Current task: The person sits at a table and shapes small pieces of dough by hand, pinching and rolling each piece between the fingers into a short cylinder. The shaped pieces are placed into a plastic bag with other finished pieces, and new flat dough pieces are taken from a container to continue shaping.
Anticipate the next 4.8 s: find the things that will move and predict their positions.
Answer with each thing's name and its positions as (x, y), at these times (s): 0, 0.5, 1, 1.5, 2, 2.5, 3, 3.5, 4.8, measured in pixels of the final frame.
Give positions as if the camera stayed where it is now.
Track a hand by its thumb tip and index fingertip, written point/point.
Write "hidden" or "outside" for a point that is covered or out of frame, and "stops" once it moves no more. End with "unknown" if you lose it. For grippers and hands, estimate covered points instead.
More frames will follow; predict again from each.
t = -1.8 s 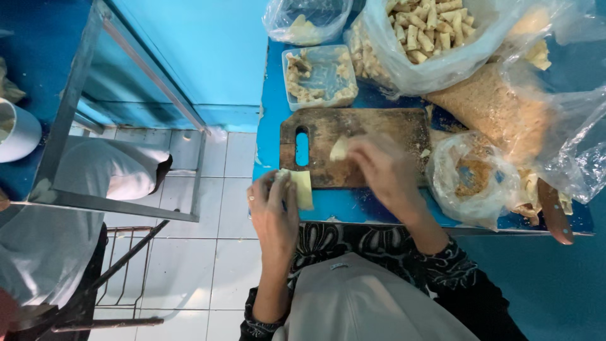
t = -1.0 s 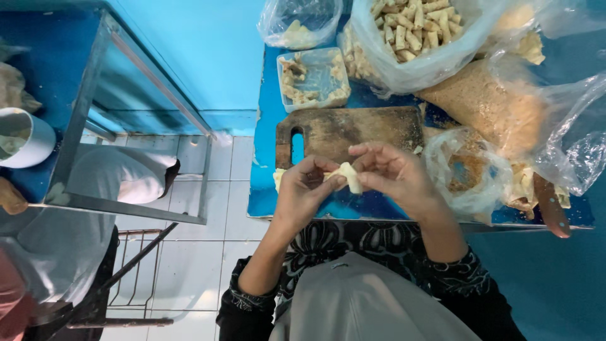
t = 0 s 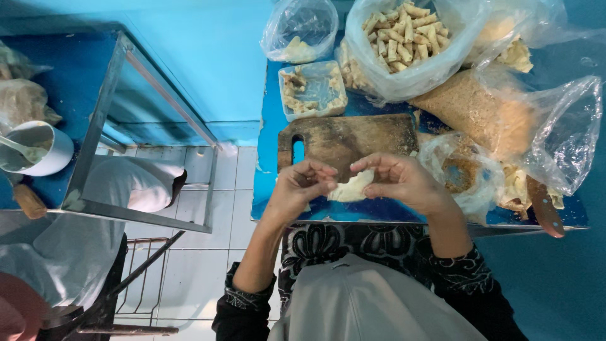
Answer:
stack of pale yellow dough sheets: (276, 196) (276, 196) (276, 196) (276, 196) (273, 179) (304, 174) (325, 176) (277, 182) (306, 180)
thin pale dough sheet: (351, 188) (331, 137) (325, 153) (321, 153) (324, 120) stops
thin pale dough sheet: hidden hidden hidden hidden hidden hidden hidden (366, 130) (315, 135)
left hand: (334, 185)/(335, 174) (318, 133)/(320, 121) (313, 178)/(317, 171) (314, 178)/(317, 172) (260, 146)/(265, 135) (307, 185)/(308, 180) (322, 182)/(326, 181) (273, 187)/(275, 186) (303, 181)/(305, 181)
right hand: (365, 192)/(353, 169) (353, 136)/(354, 130) (352, 171)/(349, 165) (350, 168)/(344, 162) (297, 194)/(298, 173) (325, 186)/(327, 146) (355, 177)/(349, 174) (386, 139)/(384, 134) (345, 154)/(344, 142)

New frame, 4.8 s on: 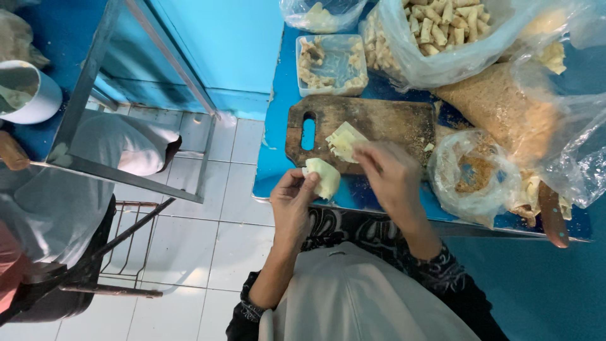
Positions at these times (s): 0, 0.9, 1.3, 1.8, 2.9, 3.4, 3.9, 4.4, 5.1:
stack of pale yellow dough sheets: (323, 177) (336, 180) (324, 179) (298, 173) stops
thin pale dough sheet: (345, 145) (356, 139) stops
thin pale dough sheet: hidden hidden (348, 178) (344, 145) (362, 154) stops
left hand: (314, 175)/(315, 175) (341, 187)/(336, 176) (326, 184)/(318, 168) (291, 180)/(282, 153) (345, 171)/(349, 148) (351, 167)/(351, 145) (350, 169)/(350, 147) (352, 168)/(352, 146) (350, 164)/(347, 156)
right hand: (357, 156)/(358, 146) (358, 179)/(357, 172) (367, 173)/(362, 167) (354, 153)/(357, 145) (339, 61)/(318, 52) (358, 69)/(357, 66) (401, 151)/(353, 140) (382, 151)/(350, 107) (361, 160)/(353, 122)

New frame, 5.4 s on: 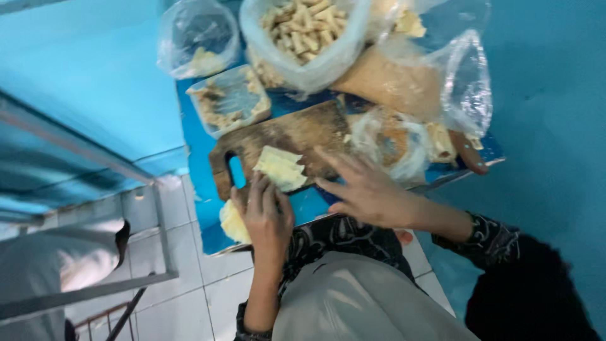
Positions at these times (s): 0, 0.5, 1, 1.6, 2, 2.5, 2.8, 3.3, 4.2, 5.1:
thin pale dough sheet: (284, 179) (284, 179) (284, 179) (284, 179) (284, 179) (284, 179) (284, 179) (286, 169) (285, 168) (285, 161)
small plastic bag of brown filling: (390, 144) (385, 142) (391, 129) (387, 138) (387, 133) stops
left hand: (277, 191)/(273, 184) (279, 186)/(274, 182) (283, 187)/(278, 183) (270, 188)/(263, 184) (272, 186)/(260, 182) (270, 183)/(265, 182) (277, 179)/(273, 179) (278, 174)/(273, 166) (274, 188)/(275, 178) (277, 165)/(273, 166)
right hand: (332, 212)/(320, 182) (393, 145)/(391, 133) (420, 147)/(426, 132) (380, 142)/(383, 135) (387, 127)/(399, 116) (290, 177)/(280, 163) (307, 172)/(311, 158) (302, 171)/(301, 162) (301, 185)/(289, 168) (296, 164)/(299, 157)

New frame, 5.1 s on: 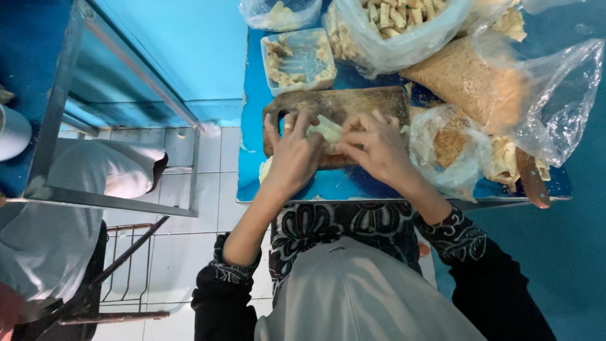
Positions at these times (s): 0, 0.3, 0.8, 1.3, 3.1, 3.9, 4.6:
left hand: (323, 148)/(318, 147) (321, 144)/(318, 138) (323, 145)/(318, 143) (323, 140)/(317, 130) (335, 159)/(340, 141) (313, 150)/(306, 147) (318, 149)/(313, 147)
right hand: (340, 152)/(344, 146) (334, 147)/(339, 138) (337, 145)/(342, 138) (336, 148)/(339, 140) outside (445, 146)/(458, 135) (348, 140)/(356, 127)

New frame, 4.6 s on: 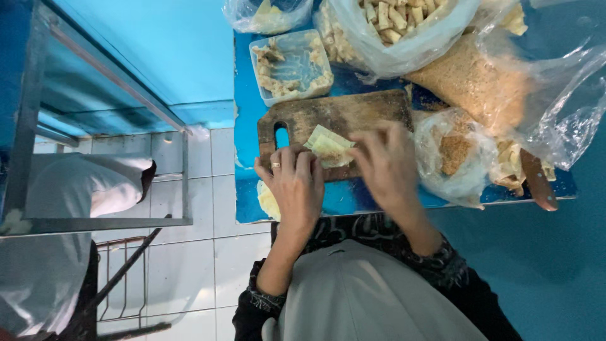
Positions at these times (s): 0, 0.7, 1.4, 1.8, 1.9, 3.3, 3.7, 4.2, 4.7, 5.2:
left hand: (316, 160)/(311, 159) (323, 156)/(318, 141) (321, 158)/(316, 149) (324, 163)/(323, 153) (323, 164)/(324, 152) (325, 145)/(317, 140) (318, 150)/(318, 144) (325, 136)/(321, 132) stops
right hand: (348, 151)/(355, 138) (352, 160)/(359, 149) (355, 155)/(361, 146) (347, 155)/(353, 150) (346, 154)/(351, 147) (332, 141)/(339, 132) (339, 151)/(341, 141) (340, 137)/(340, 127) (336, 137)/(340, 129) (340, 138)/(343, 131)

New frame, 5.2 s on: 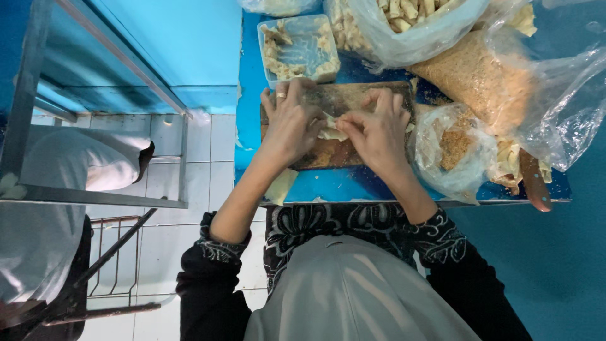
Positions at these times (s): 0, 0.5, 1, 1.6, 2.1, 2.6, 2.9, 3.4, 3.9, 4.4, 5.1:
left hand: (322, 128)/(320, 122) (325, 122)/(324, 116) (306, 137)/(314, 108) (339, 131)/(337, 127) (311, 125)/(302, 122) (311, 128)/(306, 125) (310, 124)/(306, 122) (311, 123)/(306, 120) (320, 118)/(321, 105) (325, 127)/(323, 115) (323, 126)/(320, 124)
right hand: (339, 128)/(343, 122) (339, 121)/(345, 114) (338, 120)/(342, 109) outside (441, 145)/(445, 129) (432, 125)/(451, 114) (327, 121)/(327, 113) (337, 128)/(325, 114) (356, 128)/(361, 111) (343, 119)/(350, 103) (344, 126)/(344, 120)

